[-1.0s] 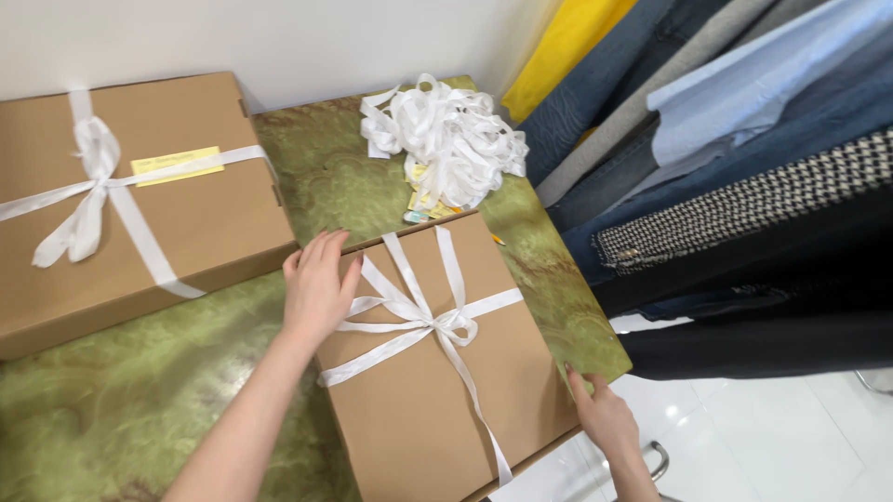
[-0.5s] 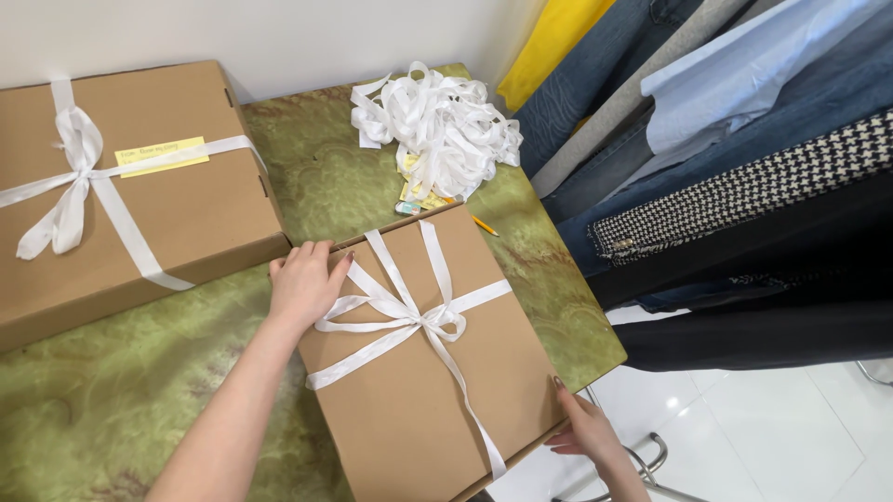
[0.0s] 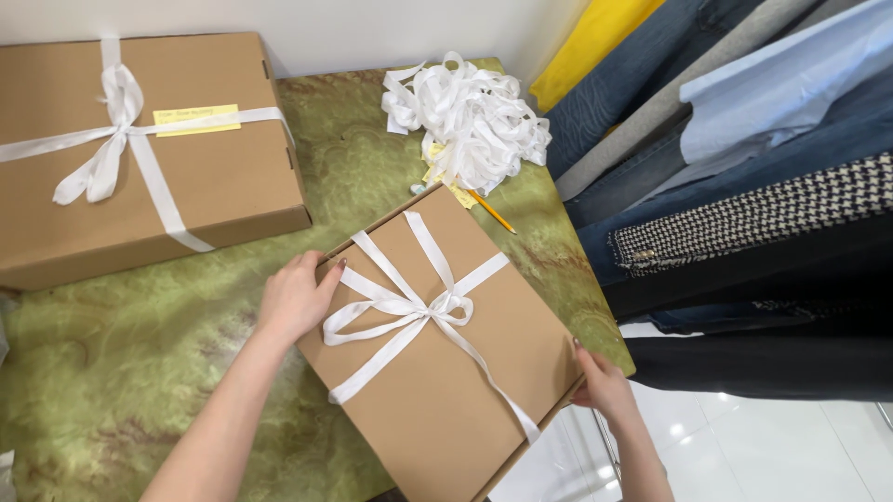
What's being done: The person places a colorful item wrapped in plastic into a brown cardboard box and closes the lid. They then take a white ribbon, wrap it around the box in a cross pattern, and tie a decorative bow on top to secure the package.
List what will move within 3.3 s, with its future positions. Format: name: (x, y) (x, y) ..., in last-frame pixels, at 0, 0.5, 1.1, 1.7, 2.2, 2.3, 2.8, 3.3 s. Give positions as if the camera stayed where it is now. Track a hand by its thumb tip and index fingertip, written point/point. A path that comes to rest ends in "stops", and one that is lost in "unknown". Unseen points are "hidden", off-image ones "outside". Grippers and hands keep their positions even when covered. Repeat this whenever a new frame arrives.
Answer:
brown cardboard box with white ribbon bow, no label: (441, 342) (404, 353) (365, 341) (356, 331) stops
left hand: (340, 262)/(323, 261) (268, 368)/(263, 381) (256, 319)/(210, 298) (317, 248)/(300, 231) stops
right hand: (577, 347)/(577, 354) (523, 284)/(542, 264) (462, 223)/(457, 219) (451, 201)/(450, 189) (452, 198)/(453, 184) (452, 197)/(452, 184) (453, 189)/(451, 184) (454, 188)/(453, 182)

